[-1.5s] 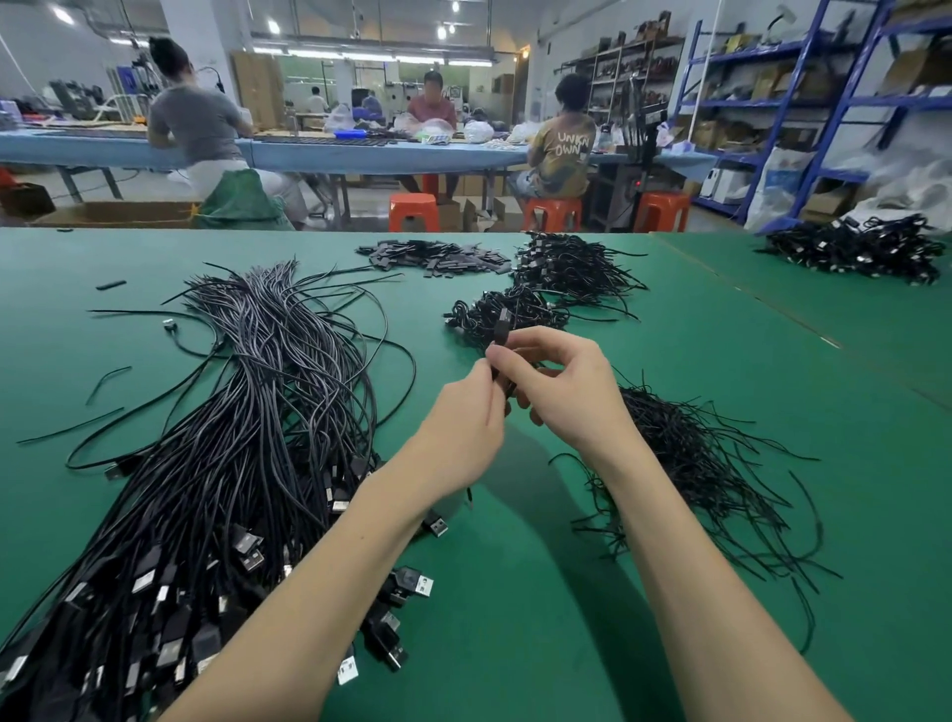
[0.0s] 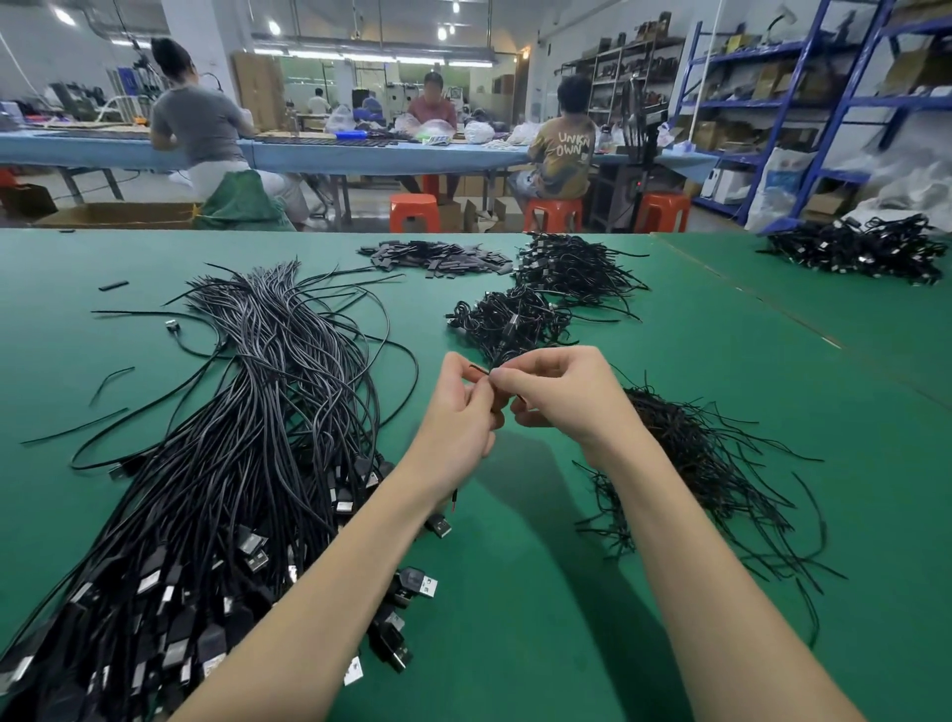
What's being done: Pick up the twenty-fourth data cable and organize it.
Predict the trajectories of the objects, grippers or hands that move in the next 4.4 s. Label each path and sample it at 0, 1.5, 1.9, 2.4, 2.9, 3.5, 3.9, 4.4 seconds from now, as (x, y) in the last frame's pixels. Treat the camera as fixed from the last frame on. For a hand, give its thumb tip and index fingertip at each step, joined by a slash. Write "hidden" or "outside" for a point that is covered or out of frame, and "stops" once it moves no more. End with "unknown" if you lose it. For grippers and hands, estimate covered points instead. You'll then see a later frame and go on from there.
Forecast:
black USB data cable: (498, 372) (487, 387) (460, 378) (468, 384) (485, 362) (467, 375) (467, 378) (474, 373)
black twist tie: (485, 371) (509, 361) (478, 358) (478, 356) (493, 371) (474, 368) (477, 370) (486, 379)
left hand: (485, 378)/(480, 387) (494, 378)/(496, 379) (479, 366)/(475, 362) (476, 346)/(487, 351) (489, 374)/(484, 352) (473, 365)/(478, 364) (473, 368)/(478, 368) (481, 376)/(474, 370)
right hand: (494, 378)/(494, 382) (492, 351)/(499, 318) (481, 363)/(489, 350) (490, 351)/(485, 350) (493, 379)/(488, 381) (482, 366)/(482, 365) (484, 386)/(485, 355) (483, 380)/(489, 389)

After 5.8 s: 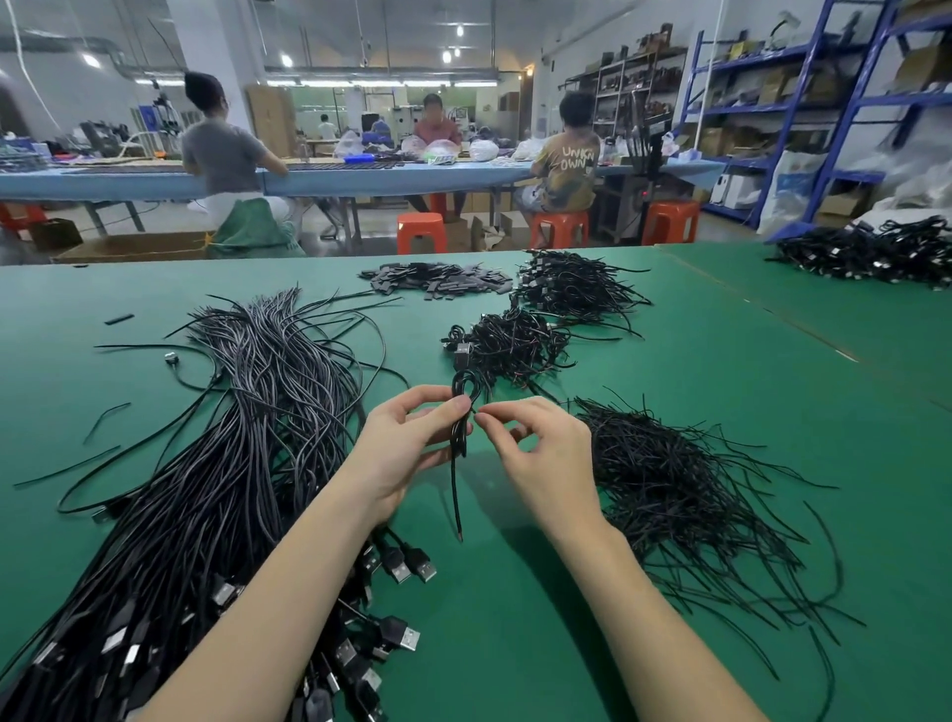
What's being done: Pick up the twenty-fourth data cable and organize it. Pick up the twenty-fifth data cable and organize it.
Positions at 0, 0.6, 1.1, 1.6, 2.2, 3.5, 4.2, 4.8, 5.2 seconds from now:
black USB data cable: (461, 409) (470, 353) (485, 345) hidden hidden hidden hidden hidden hidden
black USB data cable: hidden hidden hidden hidden (364, 510) (486, 460) (434, 434) (423, 410) (417, 405)
left hand: (469, 402)/(462, 396) (477, 335)/(456, 337) (482, 337)/(476, 331) (471, 397)/(475, 418) (405, 398)/(417, 433) (342, 350)/(335, 347) (405, 349)/(477, 351) (404, 352)/(467, 372) (404, 342)/(470, 356)
right hand: (480, 418)/(478, 416) (506, 404)/(486, 420) (500, 412)/(480, 431) (492, 407)/(475, 437) (370, 506)/(388, 514) (510, 495)/(498, 515) (472, 506)/(462, 518) (435, 453)/(435, 444) (460, 501)/(464, 488)

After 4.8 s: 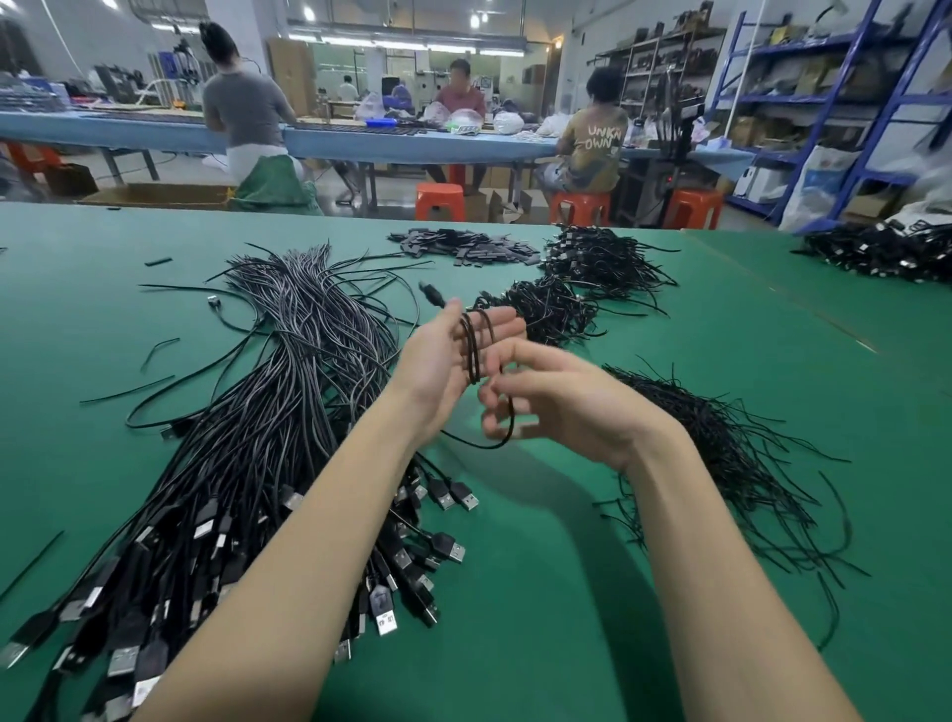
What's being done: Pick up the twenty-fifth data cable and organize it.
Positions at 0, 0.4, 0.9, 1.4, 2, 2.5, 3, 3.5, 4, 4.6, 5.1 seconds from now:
black USB data cable: (476, 354) (475, 347) (497, 369) (507, 369) (516, 353) (527, 345) (533, 362) (530, 366) stops
black twist tie: hidden hidden hidden hidden hidden hidden hidden hidden (600, 494) (560, 400) (514, 361)
left hand: (459, 301)/(516, 324) (470, 285)/(534, 301) (498, 322)/(535, 359) (495, 305)/(482, 334) (513, 337)/(513, 357) (512, 368)/(527, 365) (515, 361)/(517, 367) (508, 372)/(512, 373) (505, 371)/(510, 370) (503, 367)/(507, 371) (516, 366)/(516, 374)
right hand: (488, 392)/(491, 383) (505, 439)/(507, 430) (529, 334)/(517, 325) (518, 357)/(500, 360) (523, 342)/(527, 335) (508, 341)/(520, 329) (560, 340)/(561, 352) (596, 503)/(591, 494) (592, 499)/(588, 481) (572, 376)/(566, 369) (536, 368)/(533, 365)

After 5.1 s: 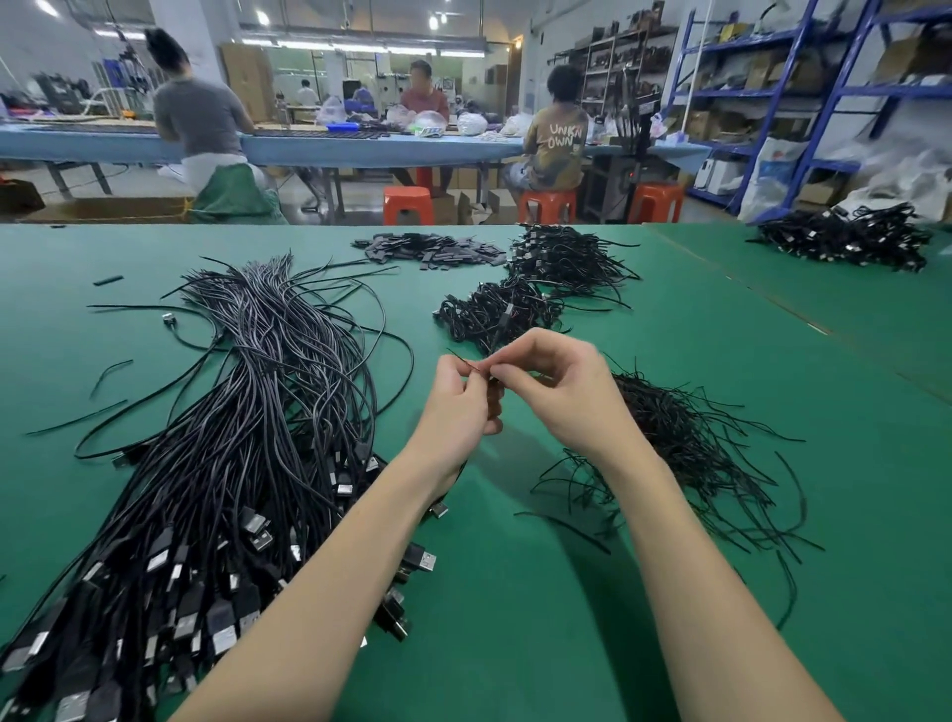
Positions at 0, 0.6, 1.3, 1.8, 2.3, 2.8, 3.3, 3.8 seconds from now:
black USB data cable: (488, 372) (481, 374) (498, 381) (488, 380) (465, 380) (470, 375) (468, 376) (515, 348)
black twist tie: (476, 365) (487, 362) (522, 367) (492, 365) (480, 363) (486, 356) (478, 358) (515, 365)
left hand: (479, 369)/(479, 377) (468, 362)/(473, 372) (503, 367)/(486, 381) (493, 370)/(486, 385) (481, 370)/(480, 369) (486, 374)/(487, 362) (477, 354)/(479, 353) (509, 366)/(505, 333)
right hand: (498, 370)/(494, 368) (497, 367)/(493, 362) (514, 384)/(508, 379) (496, 355)/(488, 358) (487, 365)/(485, 362) (491, 354)/(492, 361) (483, 355)/(485, 357) (509, 365)/(514, 374)

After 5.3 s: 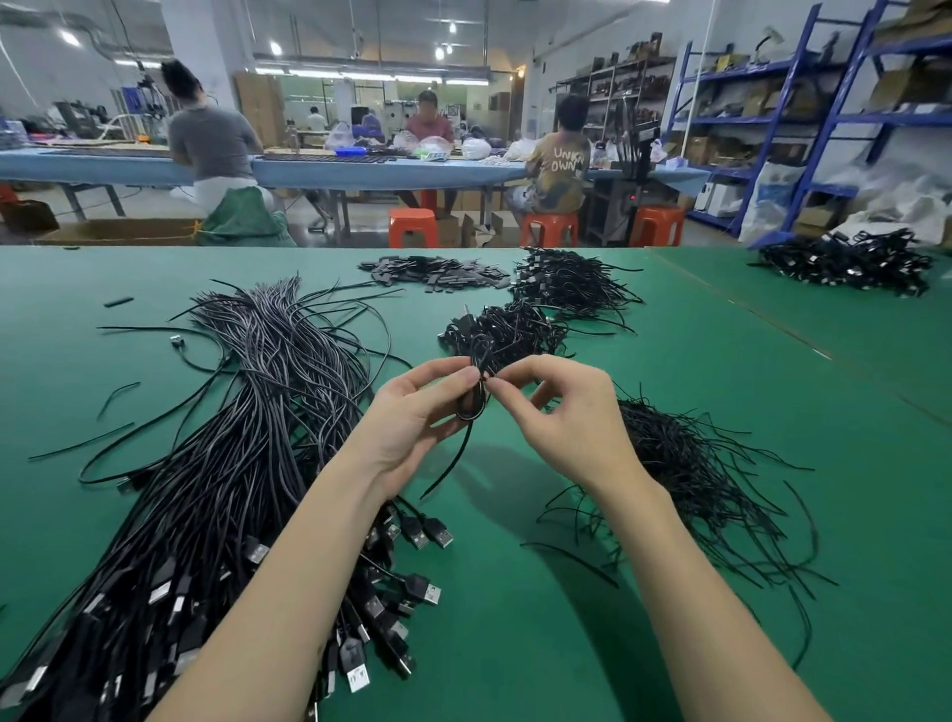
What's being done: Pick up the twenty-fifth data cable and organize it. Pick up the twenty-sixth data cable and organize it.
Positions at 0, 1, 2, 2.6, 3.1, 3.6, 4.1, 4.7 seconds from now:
black USB data cable: (474, 390) (462, 398) (470, 385) (489, 327) (480, 341) hidden hidden hidden
black USB data cable: hidden hidden hidden hidden hidden (408, 506) (455, 473) (487, 406)
left hand: (478, 377)/(479, 364) (472, 380)/(473, 373) (473, 367)/(474, 357) (491, 319)/(487, 315) (485, 343)/(476, 341) (459, 392)/(467, 421) (469, 389)/(475, 439) (485, 330)/(522, 381)
right hand: (492, 381)/(494, 388) (487, 387)/(479, 401) (495, 386)/(483, 402) (483, 405)/(465, 443) (486, 408)/(470, 442) (438, 479)/(448, 491) (472, 481)/(466, 475) (510, 379)/(458, 393)

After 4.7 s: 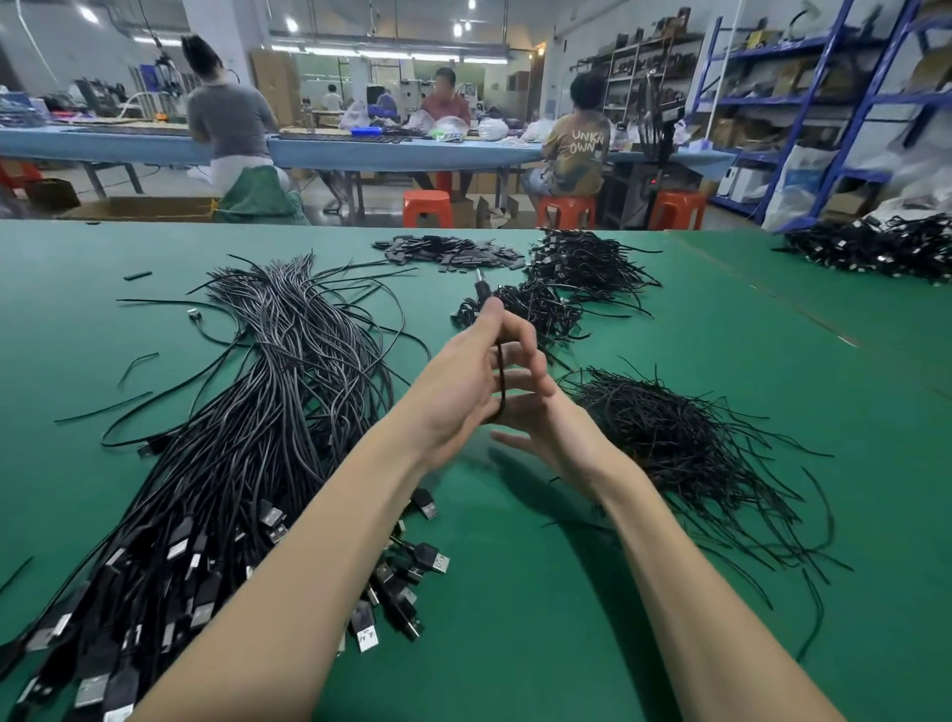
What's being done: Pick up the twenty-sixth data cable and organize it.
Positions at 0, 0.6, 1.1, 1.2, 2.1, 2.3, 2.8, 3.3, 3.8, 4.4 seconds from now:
black USB data cable: (500, 380) (493, 418) (482, 409) (496, 406) (470, 377) (484, 400) (457, 362) (472, 389) (469, 361) (468, 368)
left hand: (500, 302)/(536, 354) (442, 293)/(456, 315) (498, 324)/(528, 361) (509, 342)/(547, 391) (460, 308)/(512, 313) (497, 345)/(533, 393) (441, 309)/(498, 313) (489, 350)/(515, 393) (460, 328)/(510, 334) (445, 317)/(446, 339)
right hand: (523, 355)/(471, 367) (500, 437)/(473, 457) (530, 397)/(523, 395) (547, 352)/(543, 358) (503, 422)/(508, 444) (544, 359)/(547, 370) (477, 447)/(488, 433) (514, 381)/(540, 387) (486, 396)/(478, 396) (481, 386)/(484, 395)

